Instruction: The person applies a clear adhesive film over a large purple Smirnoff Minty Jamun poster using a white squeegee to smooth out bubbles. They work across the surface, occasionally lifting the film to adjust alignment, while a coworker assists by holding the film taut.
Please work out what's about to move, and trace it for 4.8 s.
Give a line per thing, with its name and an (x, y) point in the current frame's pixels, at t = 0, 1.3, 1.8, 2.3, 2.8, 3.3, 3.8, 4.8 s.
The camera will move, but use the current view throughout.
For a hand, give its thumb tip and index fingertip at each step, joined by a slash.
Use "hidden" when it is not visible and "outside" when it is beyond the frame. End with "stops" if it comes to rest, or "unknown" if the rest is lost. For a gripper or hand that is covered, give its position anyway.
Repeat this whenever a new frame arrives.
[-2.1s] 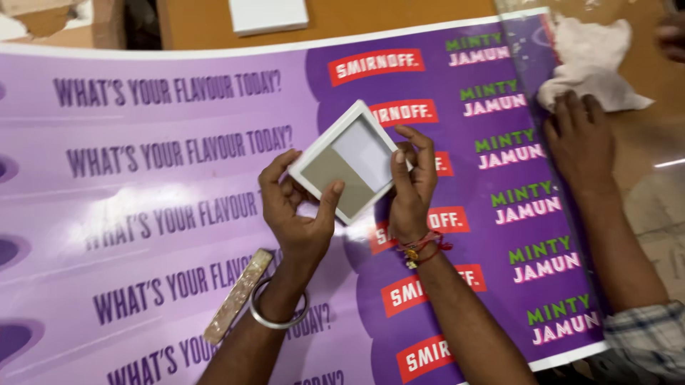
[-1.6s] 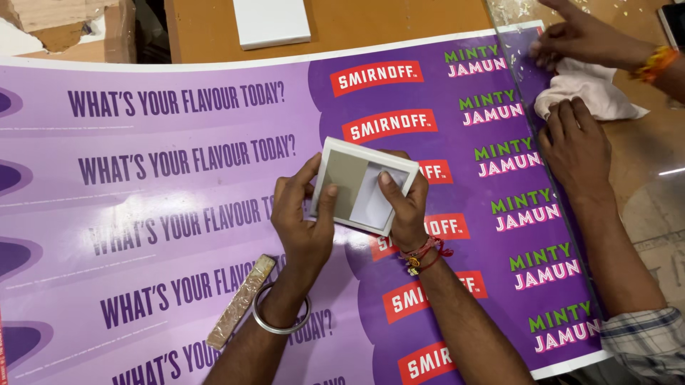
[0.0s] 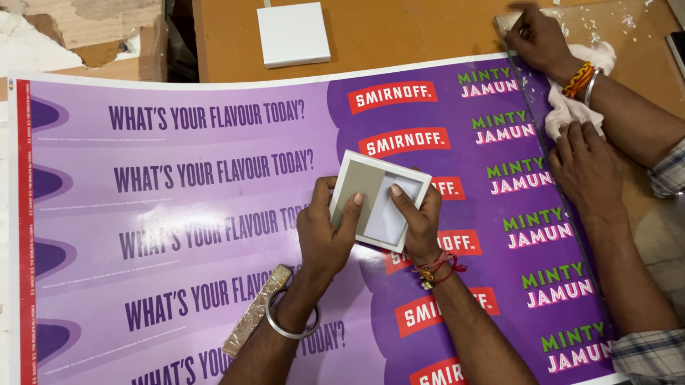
shallow white box with grey cardboard insert: (379, 201) (379, 202) (379, 202) (378, 203) (364, 210) (361, 211) (359, 212) (359, 196)
left hand: (358, 193)/(349, 186) (357, 195)/(347, 192) (357, 195)/(347, 192) (354, 195)/(345, 190) (333, 210)/(322, 197) (330, 212)/(319, 198) (328, 213)/(316, 200) (322, 200)/(315, 192)
right hand: (504, 147)/(507, 131) (579, 150)/(573, 137) (568, 155)/(566, 143) (406, 180)/(408, 168) (377, 197)/(375, 184) (377, 198)/(376, 190) (375, 199)/(373, 187) (398, 188)/(384, 187)

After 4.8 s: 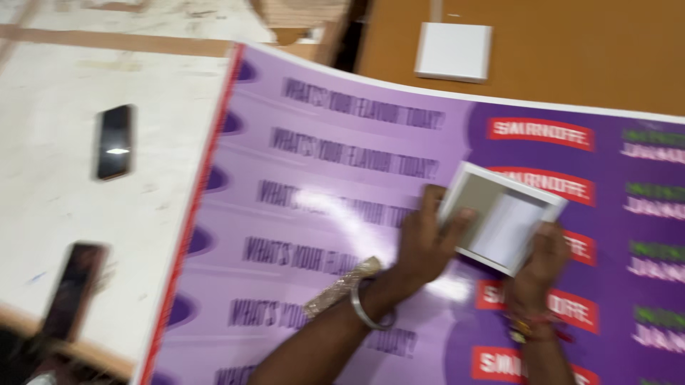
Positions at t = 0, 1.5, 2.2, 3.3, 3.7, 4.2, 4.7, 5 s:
shallow white box with grey cardboard insert: (500, 218) (530, 208) (520, 207) (498, 202) (501, 216) (514, 210) (509, 226) (506, 228)
left hand: (466, 209)/(455, 199) (478, 213)/(479, 189) (462, 203)/(473, 192) (471, 204)/(468, 171) (492, 219)/(473, 179) (477, 210)/(476, 187) (466, 214)/(474, 204) (460, 216)/(464, 210)
right hand: (547, 224)/(526, 219) (548, 233)/(579, 194) (582, 238)/(552, 202) (532, 222)/(539, 204) (547, 223)/(539, 204) (557, 229)/(537, 207) (590, 236)/(526, 224) (580, 234)/(527, 218)

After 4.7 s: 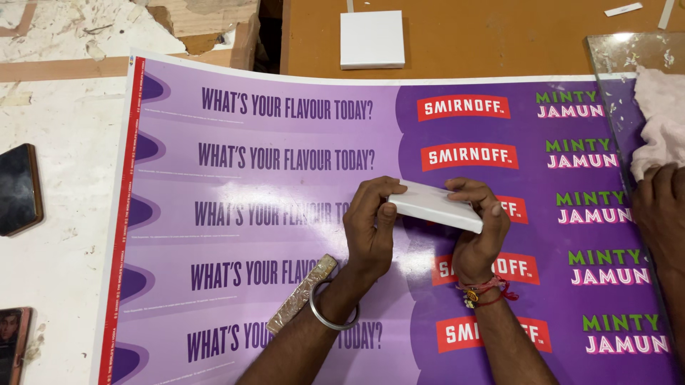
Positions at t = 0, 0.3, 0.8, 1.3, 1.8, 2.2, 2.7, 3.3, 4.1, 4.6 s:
shallow white box with grey cardboard insert: (435, 206) (432, 209) (432, 188) (421, 188) (429, 205) (432, 227) (435, 209) (430, 214) (425, 205) (434, 204)
left hand: (390, 205)/(401, 192) (387, 207)/(393, 199) (383, 215)/(392, 206) (396, 198)/(380, 164) (386, 198)/(400, 192) (380, 205)/(400, 209) (446, 237)/(394, 168) (403, 204)/(406, 190) (422, 212)/(408, 183) (462, 273)/(462, 234)
right hand: (504, 203)/(453, 200) (495, 203)/(452, 195) (456, 197)/(479, 164) (458, 199)/(455, 180) (487, 202)/(446, 193) (488, 201)/(448, 191) (507, 206)/(453, 200) (478, 198)/(454, 191) (421, 219)/(440, 207) (414, 213)/(427, 207)

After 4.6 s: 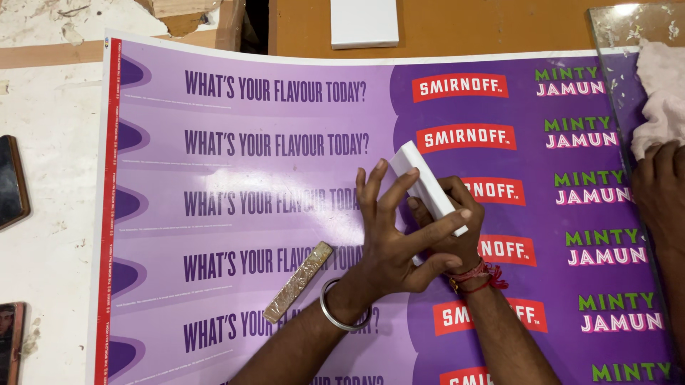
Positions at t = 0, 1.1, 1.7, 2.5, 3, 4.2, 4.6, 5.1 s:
shallow white box with grey cardboard insert: (429, 189) (408, 205) (408, 201) (403, 203) (406, 199) (409, 195) (409, 193) (404, 196)
left hand: (458, 260)/(458, 220) (410, 205)/(369, 164) (419, 210)/(371, 156) (360, 173)/(362, 177) (422, 209)/(376, 162) (432, 213)/(383, 154) (402, 188)/(380, 163) (358, 168)/(367, 174)
right hand: (408, 199)/(422, 192) (406, 212)/(416, 211) (405, 210)/(414, 208) (404, 212)/(427, 220) (410, 209)/(429, 214) (412, 204)/(429, 209) (416, 201)/(428, 208) (404, 211)/(424, 209)

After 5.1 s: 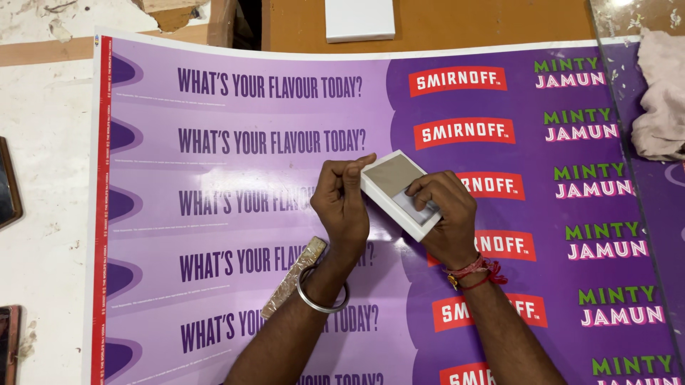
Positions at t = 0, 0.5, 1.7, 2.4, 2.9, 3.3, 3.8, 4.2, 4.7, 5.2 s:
shallow white box with grey cardboard insert: (401, 194) (412, 187) (418, 166) (402, 187) (410, 186) (400, 189) (417, 191) (404, 190) (409, 185) (395, 193)
left hand: (354, 166)/(363, 171) (437, 220)/(384, 144) (375, 180)/(364, 161) (350, 174)/(359, 170) (422, 215)/(379, 150) (373, 179)/(352, 163) (368, 180)/(348, 147) (409, 196)/(367, 160) (391, 186)/(349, 144) (365, 185)/(342, 148)
right hand: (401, 208)/(422, 206) (413, 194)/(429, 195) (424, 190)/(440, 185) (416, 199)/(459, 176) (417, 204)/(464, 186) (407, 201)/(445, 183) (413, 198)/(443, 186) (410, 195)/(432, 185) (415, 199)/(437, 190) (409, 204)/(419, 191)

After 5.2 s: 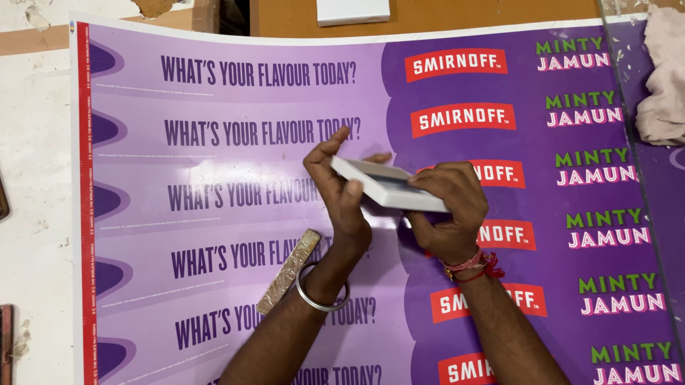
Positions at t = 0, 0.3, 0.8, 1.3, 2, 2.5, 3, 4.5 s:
shallow white box with grey cardboard insert: (390, 185) (394, 179) (409, 187) (403, 184) (391, 178) (390, 179) (382, 177) (398, 170)
left hand: (358, 178)/(333, 138) (368, 175)/(341, 135) (359, 168)/(355, 147) (444, 221)/(360, 140) (358, 163)/(346, 129) (443, 214)/(372, 142) (351, 187)/(338, 137) (368, 173)/(349, 133)
right hand: (405, 197)/(415, 183) (407, 193)/(419, 184) (406, 194)/(421, 181) (400, 188)/(406, 179) (397, 193)/(416, 177) (392, 193)/(409, 173) (401, 192)/(407, 176) (417, 190)/(421, 172)

